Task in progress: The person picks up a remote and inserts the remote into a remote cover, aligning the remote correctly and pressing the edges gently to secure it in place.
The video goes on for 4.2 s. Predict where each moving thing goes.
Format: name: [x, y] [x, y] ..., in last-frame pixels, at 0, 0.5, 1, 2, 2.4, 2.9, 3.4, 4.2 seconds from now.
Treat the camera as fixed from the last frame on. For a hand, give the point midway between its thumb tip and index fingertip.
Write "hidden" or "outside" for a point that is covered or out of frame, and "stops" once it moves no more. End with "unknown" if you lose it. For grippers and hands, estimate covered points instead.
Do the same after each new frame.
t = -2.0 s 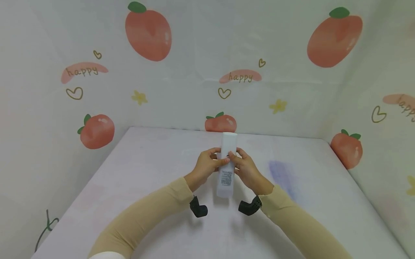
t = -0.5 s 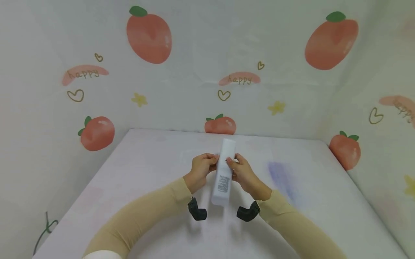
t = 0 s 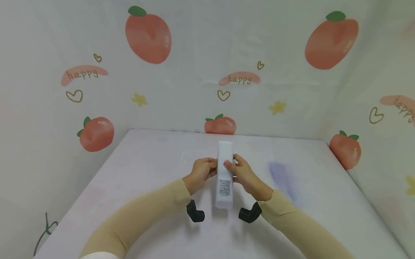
white remote in clear cover: [225, 174] [227, 173] [224, 168] [226, 172] [226, 168] [232, 168] [231, 169] [225, 176]
right hand: [223, 161] [226, 159] [229, 161] [230, 158] [231, 153] [234, 155] [232, 157] [225, 163]

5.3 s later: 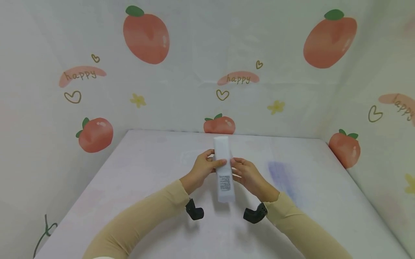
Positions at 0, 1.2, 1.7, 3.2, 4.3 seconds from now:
right hand: [229, 159] [229, 155] [229, 150] [226, 158] [229, 156]

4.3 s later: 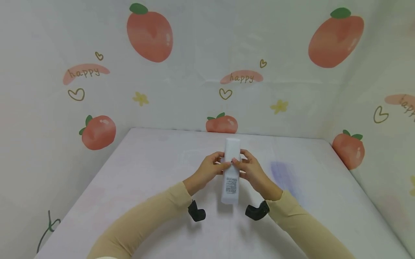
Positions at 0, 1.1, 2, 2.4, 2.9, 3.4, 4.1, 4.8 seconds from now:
left hand: [229, 160] [228, 157] [225, 157] [221, 158] [221, 163] [220, 161] [225, 160] [225, 156]

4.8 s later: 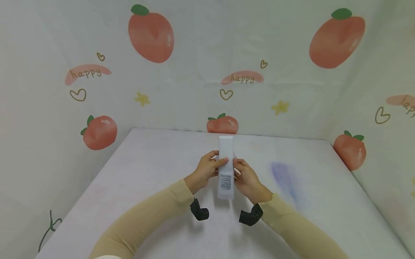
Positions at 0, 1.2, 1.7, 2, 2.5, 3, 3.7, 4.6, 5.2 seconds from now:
white remote in clear cover: [226, 167] [225, 166] [232, 169] [230, 172] [229, 174] [235, 174] [228, 166] [228, 169] [226, 165]
right hand: [233, 161] [232, 151] [233, 156] [231, 158] [228, 159] [232, 160] [234, 156] [233, 155] [233, 152]

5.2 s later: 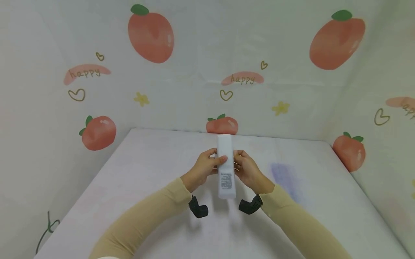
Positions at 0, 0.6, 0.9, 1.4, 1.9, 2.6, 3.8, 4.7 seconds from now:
right hand: [233, 152] [234, 155] [233, 155] [229, 157] [227, 161] [231, 155] [234, 157] [229, 158]

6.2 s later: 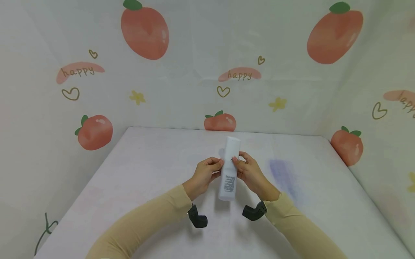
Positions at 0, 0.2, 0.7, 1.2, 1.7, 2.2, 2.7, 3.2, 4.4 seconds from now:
white remote in clear cover: [230, 168] [229, 170] [227, 173] [230, 168] [226, 171] [226, 171] [227, 173] [226, 173] [224, 177]
left hand: [222, 162] [220, 162] [219, 159] [217, 151] [223, 155] [224, 155] [225, 156] stops

